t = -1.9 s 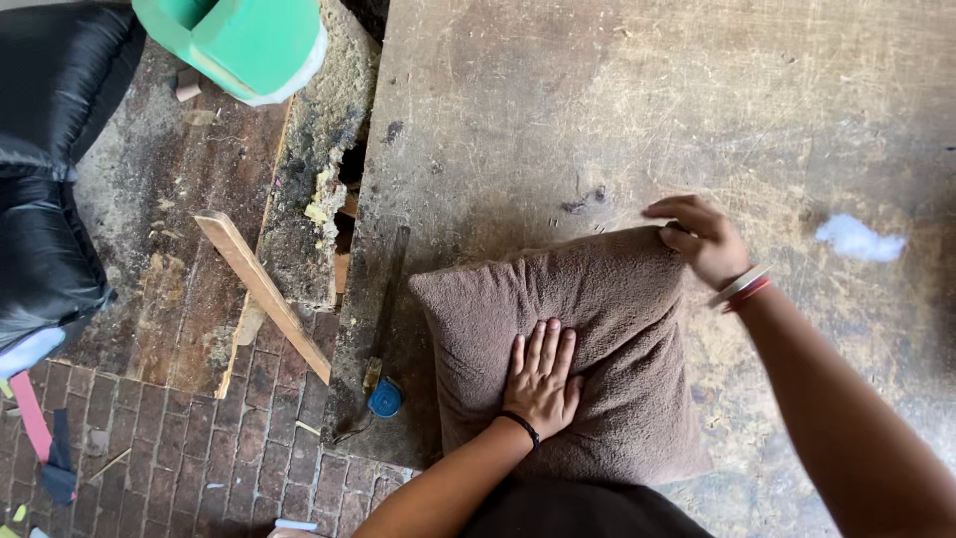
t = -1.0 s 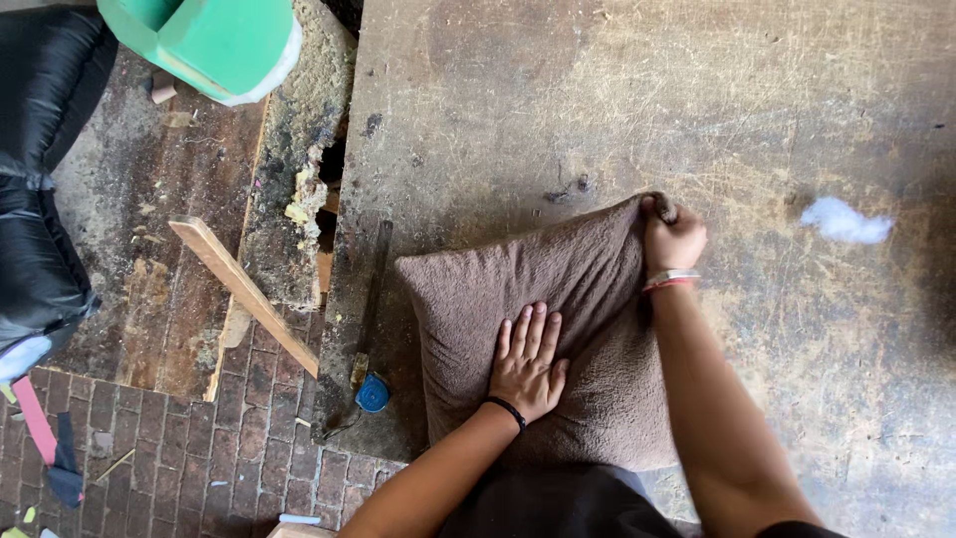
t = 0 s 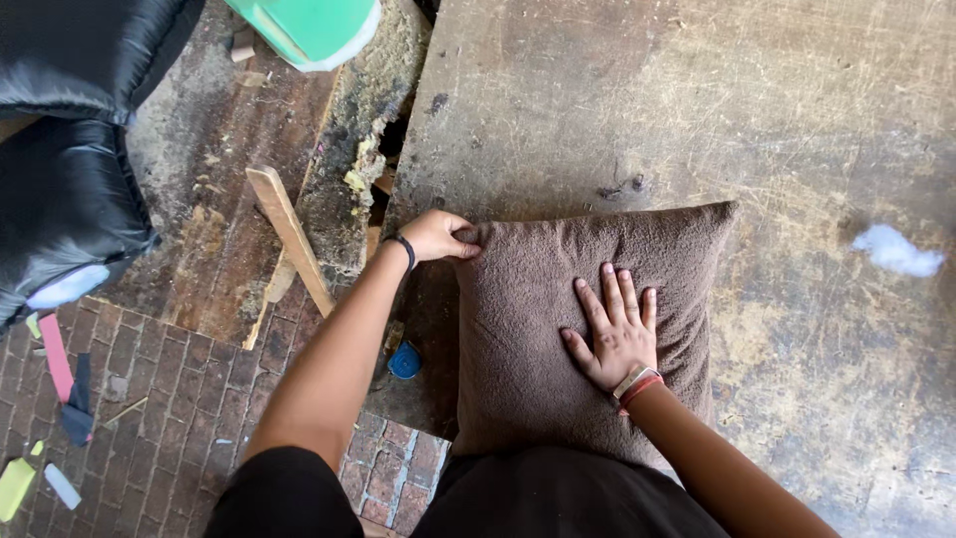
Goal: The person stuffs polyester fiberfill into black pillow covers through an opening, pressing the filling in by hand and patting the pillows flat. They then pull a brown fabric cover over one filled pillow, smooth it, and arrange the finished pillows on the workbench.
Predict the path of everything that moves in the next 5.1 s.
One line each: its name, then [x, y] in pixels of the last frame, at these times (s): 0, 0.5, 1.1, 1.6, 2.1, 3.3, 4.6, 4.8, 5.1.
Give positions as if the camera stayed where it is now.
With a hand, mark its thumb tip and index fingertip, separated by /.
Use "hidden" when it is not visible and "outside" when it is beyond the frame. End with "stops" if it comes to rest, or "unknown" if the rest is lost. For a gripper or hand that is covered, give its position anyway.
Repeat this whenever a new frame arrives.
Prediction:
brown fabric-covered pillow: [589, 338] [589, 337] [579, 320] [575, 330] [586, 337] [645, 324] [636, 323] stops
left hand: [482, 254]/[479, 239] [487, 243]/[491, 239] [622, 353]/[627, 296] [586, 330]/[586, 274] [563, 371]/[556, 321] [633, 326]/[619, 262] [618, 308]/[627, 246] [603, 328]/[614, 268] [611, 318]/[623, 253]
right hand: [565, 330]/[581, 277] [568, 329]/[584, 277] [658, 359]/[709, 312] [700, 450]/[688, 441] [563, 362]/[578, 299] [782, 345]/[802, 317] [606, 296]/[634, 228] [605, 308]/[616, 255] [612, 299]/[624, 243]

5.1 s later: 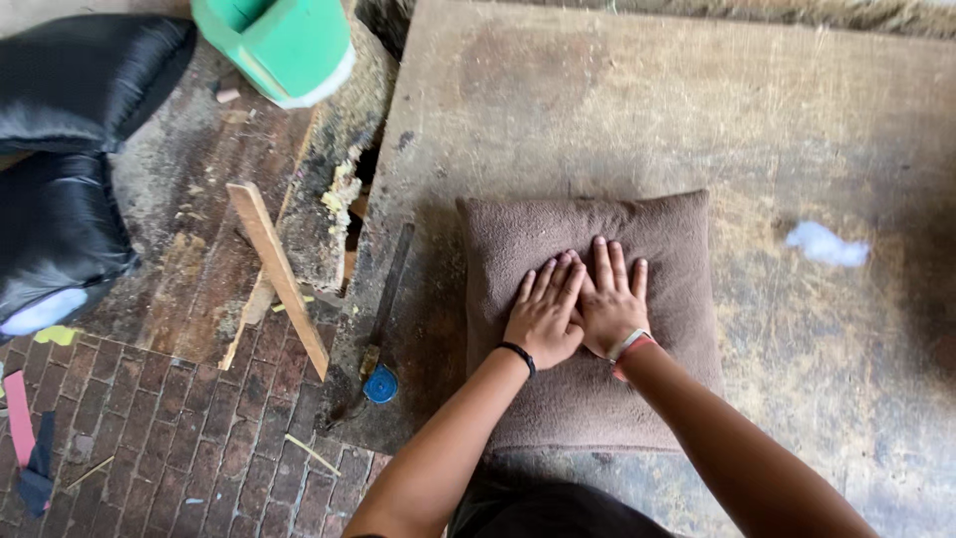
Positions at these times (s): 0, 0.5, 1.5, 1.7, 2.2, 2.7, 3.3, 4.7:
brown fabric-covered pillow: [590, 321] [589, 313] [589, 334] [586, 328] [583, 317] [564, 323] [575, 351] [568, 330]
left hand: [573, 320]/[578, 258] [564, 321]/[565, 261] [565, 345]/[545, 287] [555, 342]/[537, 289] [498, 341]/[453, 305] [458, 348]/[429, 337] [424, 436]/[416, 413] [471, 360]/[451, 343]
right hand: [574, 303]/[580, 251] [571, 299]/[569, 250] [786, 354]/[762, 340] [721, 337]/[744, 304] [601, 339]/[638, 285] [656, 323]/[692, 297] [508, 368]/[538, 297] [636, 286]/[679, 259]

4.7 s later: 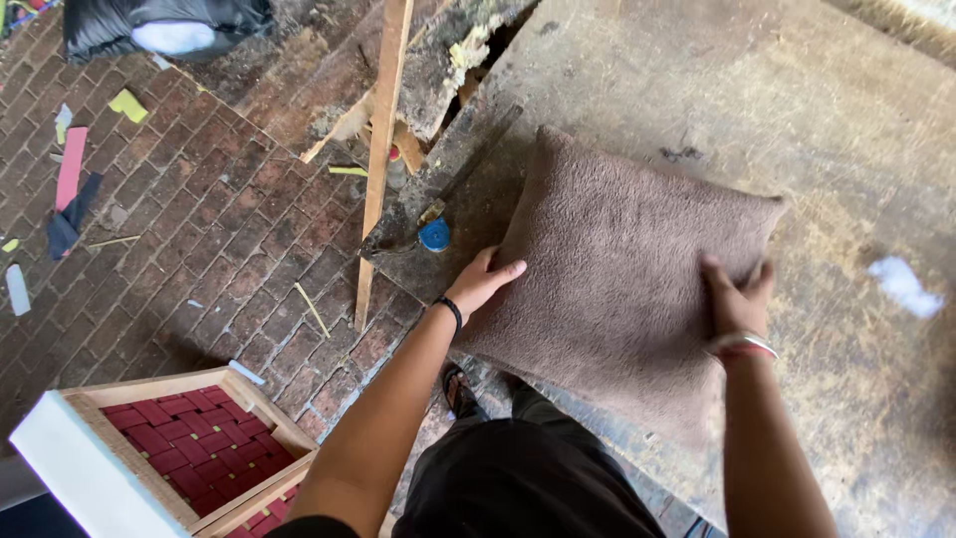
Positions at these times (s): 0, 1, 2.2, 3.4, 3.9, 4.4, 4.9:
brown fabric-covered pillow: [620, 281] [210, 340] outside outside outside outside [2, 47]
left hand: [521, 269]/[502, 253] [159, 438]/[151, 420] outside outside outside outside outside
right hand: [708, 264]/[755, 261] [251, 263]/[256, 239] outside outside outside [61, 172]/[52, 198] [130, 66]/[121, 82]

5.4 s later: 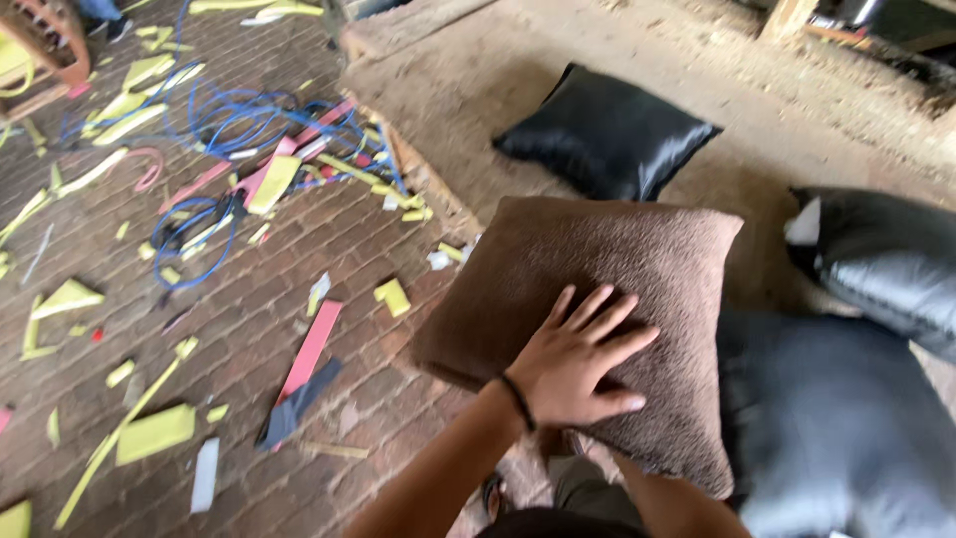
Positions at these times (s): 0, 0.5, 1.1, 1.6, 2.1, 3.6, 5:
brown fabric-covered pillow: [597, 321] [606, 177] [622, 216] [605, 240] [610, 222] stops
black stuffed pillow: [881, 262] [881, 262] [881, 262] [881, 262] [881, 262] outside [843, 487]
left hand: [638, 404]/[652, 331] [601, 282]/[633, 207] [586, 314]/[600, 281] [565, 360]/[589, 319] [633, 470]/[639, 449] [694, 398]/[682, 357] [864, 445]/[921, 397]
right hand: [644, 300]/[606, 294] [630, 216]/[598, 214] [632, 375]/[616, 370] [720, 468]/[720, 459] outside outside [864, 431]/outside

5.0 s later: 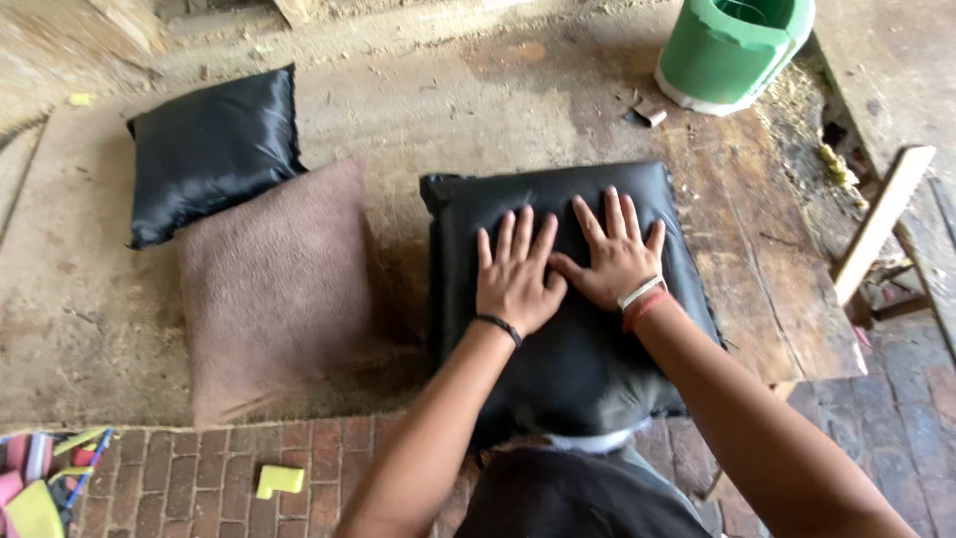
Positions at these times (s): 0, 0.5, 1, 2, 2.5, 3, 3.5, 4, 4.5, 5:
black stuffed pillow: [568, 306] [564, 303] [566, 270] [455, 161] stops
left hand: [557, 265]/[549, 206] [558, 282]/[550, 229] [512, 255]/[482, 203] [406, 353]/[397, 342] [382, 373]/[380, 359] [367, 405]/[374, 390] [391, 409]/[395, 393] [422, 448]/[426, 435] outside outside
right hand: [548, 257]/[577, 193] [553, 271]/[576, 212] [617, 222]/[657, 165] [505, 267]/[507, 219] [513, 258]/[516, 211] [485, 331]/[479, 283] [491, 345]/[474, 296] [489, 353]/[456, 317] [482, 387]/[460, 360] [673, 449]/[645, 430]

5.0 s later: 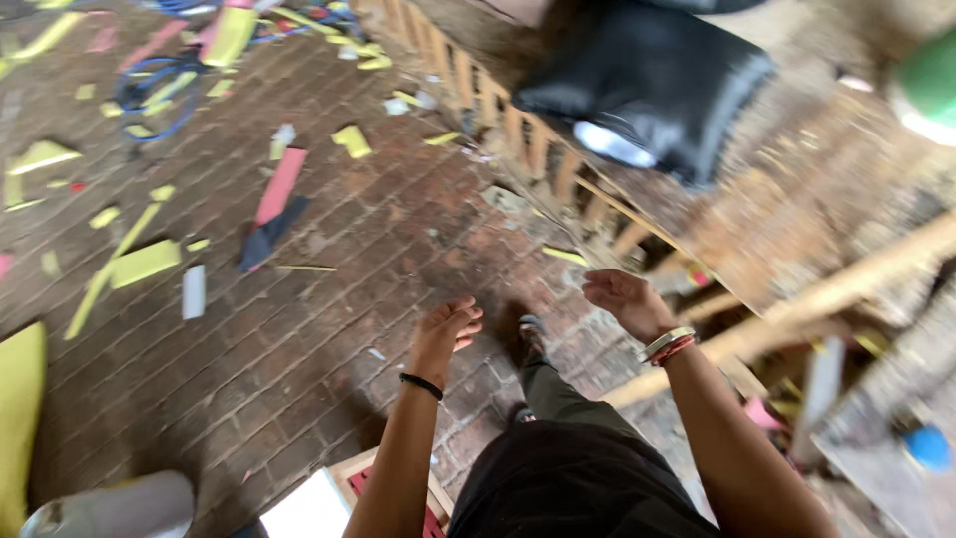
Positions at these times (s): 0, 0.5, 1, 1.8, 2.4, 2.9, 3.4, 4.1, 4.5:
long wooden stick: [792, 314] [792, 314] [811, 375] [818, 325] [536, 393] outside outside outside outside
left hand: [469, 309]/[471, 299] [695, 362]/[698, 345] [921, 332]/[892, 268] [911, 259]/[892, 236] [525, 384]/[493, 380] outside outside outside outside
right hand: [593, 295]/[588, 279] [948, 511]/outside [865, 509]/[951, 504] [869, 475]/[921, 463] [633, 397]/[617, 353] [480, 430]/[460, 409] [326, 428]/[314, 423] outside/[269, 530] outside/[269, 536]

